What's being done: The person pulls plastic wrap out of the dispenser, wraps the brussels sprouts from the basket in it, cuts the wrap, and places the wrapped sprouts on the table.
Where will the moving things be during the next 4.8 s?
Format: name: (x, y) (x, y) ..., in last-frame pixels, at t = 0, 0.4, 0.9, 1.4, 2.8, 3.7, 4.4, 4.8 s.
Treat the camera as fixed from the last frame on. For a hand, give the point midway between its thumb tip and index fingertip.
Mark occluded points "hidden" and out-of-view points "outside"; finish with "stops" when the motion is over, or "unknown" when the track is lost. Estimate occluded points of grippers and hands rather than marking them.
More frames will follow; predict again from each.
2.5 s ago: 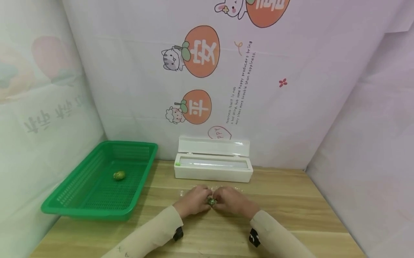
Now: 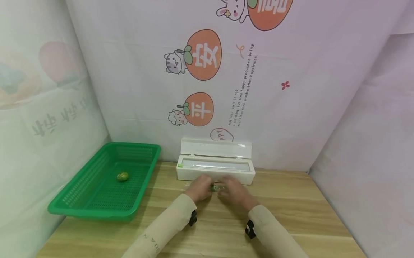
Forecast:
plastic-wrapped brussels sprout: (215, 188) (214, 187) (207, 197) (206, 197) (199, 195) (200, 193) (203, 190) (206, 191)
left hand: (215, 191) (217, 189) (210, 200) (210, 201) (206, 197) (207, 195) (209, 192) (212, 193)
right hand: (222, 188) (226, 186) (233, 191) (238, 195) (236, 195) (238, 189) stops

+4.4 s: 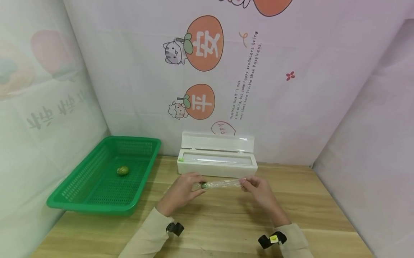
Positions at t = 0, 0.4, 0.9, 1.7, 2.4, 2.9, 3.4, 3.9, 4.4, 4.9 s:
plastic-wrapped brussels sprout: (204, 185) (208, 186) (218, 192) (239, 219) (217, 192) (222, 193) (221, 204) (225, 192) stops
left hand: (211, 187) (213, 189) (223, 194) (244, 222) (224, 194) (224, 196) (224, 211) (224, 196) (226, 192) (226, 192)
right hand: (244, 181) (243, 184) (236, 189) (218, 208) (225, 189) (228, 192) (228, 202) (231, 191) (233, 187) (230, 188)

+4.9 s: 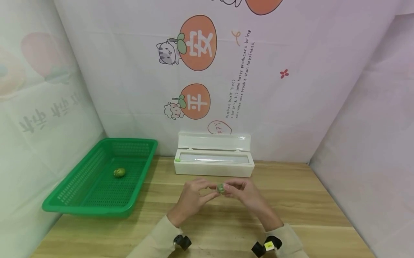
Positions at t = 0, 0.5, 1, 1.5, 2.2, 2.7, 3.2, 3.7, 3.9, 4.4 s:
plastic-wrapped brussels sprout: (221, 188) (217, 189) (219, 192) (215, 190) (214, 191) (214, 192) (214, 195) (215, 194) (214, 195) (221, 188)
right hand: (226, 187) (222, 188) (229, 187) (228, 195) (231, 190) (227, 193) (219, 197) (221, 194) (220, 194) (225, 190)

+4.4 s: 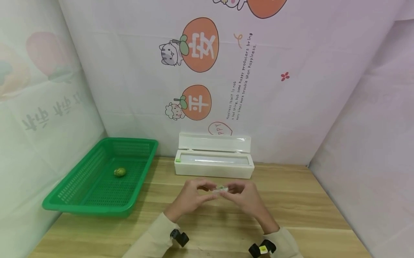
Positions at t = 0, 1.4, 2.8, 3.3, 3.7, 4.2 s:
plastic-wrapped brussels sprout: (221, 189) (224, 187) (256, 198) (274, 202) (277, 208) (276, 209)
left hand: (222, 192) (226, 191) (261, 200) (280, 205) (281, 212) (272, 212)
right hand: (225, 191) (225, 189) (259, 199) (277, 203) (282, 211) (281, 214)

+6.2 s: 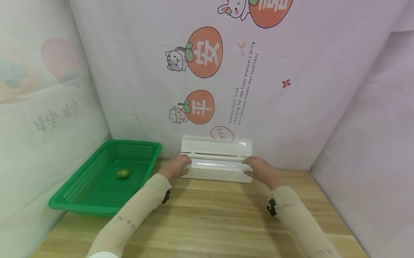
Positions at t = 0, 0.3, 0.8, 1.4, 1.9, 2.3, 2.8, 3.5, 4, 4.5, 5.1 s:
clear plastic wrap sheet: (217, 165) (217, 165) (217, 165) (217, 163) (216, 161) (217, 158) (217, 155) (218, 151) (219, 155) (218, 177) (216, 190)
left hand: (193, 168) (194, 169) (195, 168) (195, 165) (193, 161) (192, 158) (193, 152) (190, 147) (191, 155) (190, 191) (190, 207)
right hand: (247, 168) (246, 170) (246, 171) (247, 167) (253, 165) (251, 162) (252, 155) (256, 146) (260, 155) (260, 190) (253, 208)

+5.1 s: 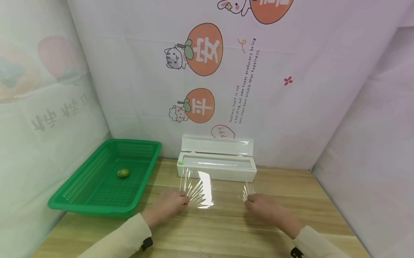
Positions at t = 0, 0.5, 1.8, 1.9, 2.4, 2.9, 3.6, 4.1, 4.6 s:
left hand: (190, 207) (191, 207) (188, 201) (189, 201) (191, 194) (175, 171) (135, 160) (126, 169) (126, 174)

